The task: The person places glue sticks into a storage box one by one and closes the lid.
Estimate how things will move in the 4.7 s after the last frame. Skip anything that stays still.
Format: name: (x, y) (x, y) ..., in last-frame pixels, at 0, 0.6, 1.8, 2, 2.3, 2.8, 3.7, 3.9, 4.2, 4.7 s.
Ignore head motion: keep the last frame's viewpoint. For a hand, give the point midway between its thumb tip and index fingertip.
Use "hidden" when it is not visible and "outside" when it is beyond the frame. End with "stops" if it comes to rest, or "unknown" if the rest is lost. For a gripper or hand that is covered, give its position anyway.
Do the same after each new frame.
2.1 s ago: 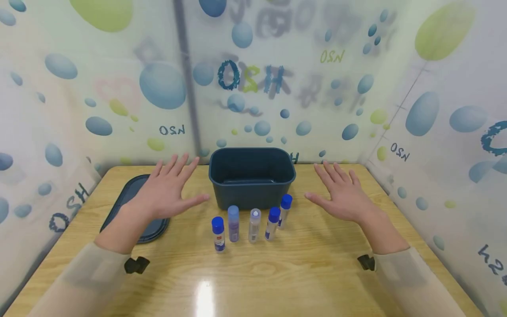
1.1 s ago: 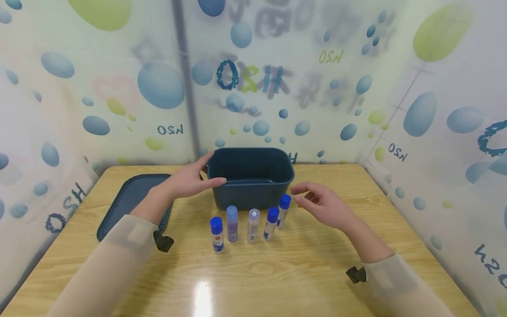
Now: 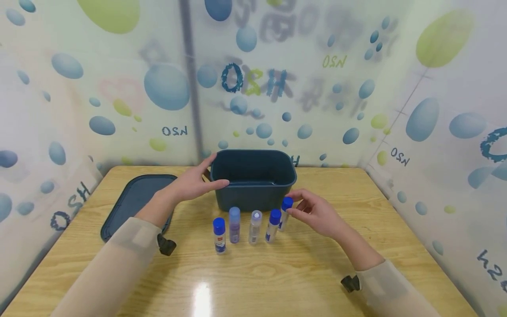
white glue stick with blue cap: (285, 213) (290, 210) (300, 165) (293, 161) (280, 159) (264, 161) (245, 162) (242, 162) (239, 167) (236, 171)
right hand: (284, 206) (289, 201) (302, 153) (295, 148) (281, 145) (262, 149) (242, 150) (238, 150) (235, 155) (231, 162)

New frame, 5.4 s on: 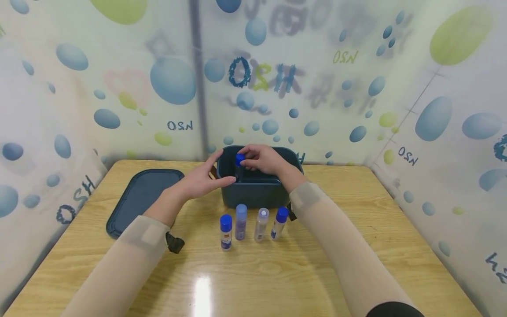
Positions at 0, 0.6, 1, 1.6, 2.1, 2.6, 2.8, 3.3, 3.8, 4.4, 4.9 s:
right hand: (235, 159) (235, 159) (237, 157) (246, 143) (274, 158) (286, 185) (284, 197) (278, 215) (277, 217) (277, 217) (282, 209)

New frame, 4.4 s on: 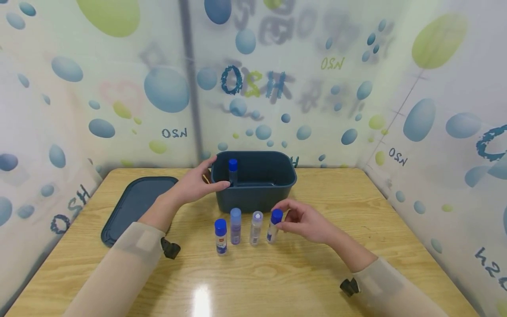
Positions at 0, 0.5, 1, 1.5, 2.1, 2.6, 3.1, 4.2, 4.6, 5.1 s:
white glue stick with blue cap: (274, 225) (278, 219) (283, 202) (281, 183) (272, 160) (262, 154) (255, 158) (250, 172) stops
right hand: (271, 220) (275, 212) (281, 193) (279, 172) (270, 146) (260, 140) (251, 146) (244, 163) stops

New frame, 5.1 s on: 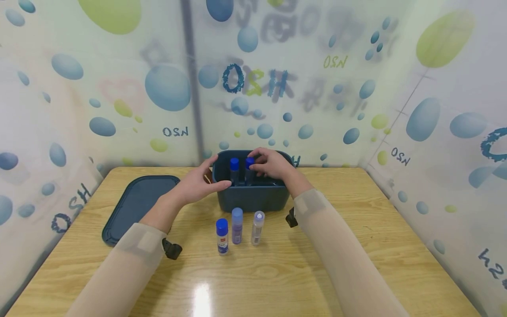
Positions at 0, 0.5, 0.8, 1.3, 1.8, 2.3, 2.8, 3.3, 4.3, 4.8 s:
right hand: (245, 162) (244, 161) (244, 155) (252, 148) (268, 171) (272, 200) (260, 215) (255, 220) (255, 219) (261, 211)

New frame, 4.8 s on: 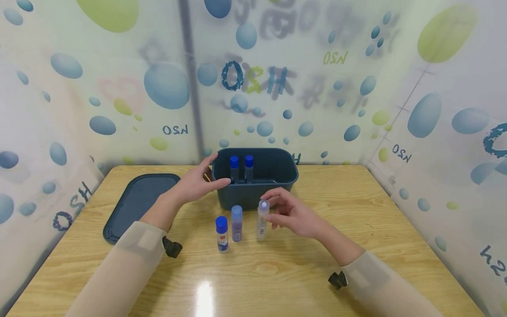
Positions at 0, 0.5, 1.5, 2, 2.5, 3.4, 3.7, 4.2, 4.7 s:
clear white glue stick: (262, 220) (276, 193) (276, 160) (267, 159) (265, 164) (266, 169) stops
right hand: (260, 209) (276, 182) (275, 148) (265, 147) (265, 152) (264, 161) stops

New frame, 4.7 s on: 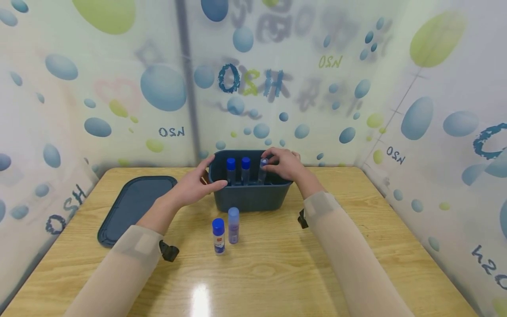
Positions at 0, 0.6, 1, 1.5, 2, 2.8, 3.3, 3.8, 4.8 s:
translucent lavender glue stick: (234, 225) (234, 225) (234, 225) (234, 225) (234, 225) (234, 225) (234, 226) (234, 227) (247, 206)
right hand: (259, 163) (260, 157) (263, 149) (261, 163) (252, 192) (231, 215) (230, 217) (230, 218) (245, 196)

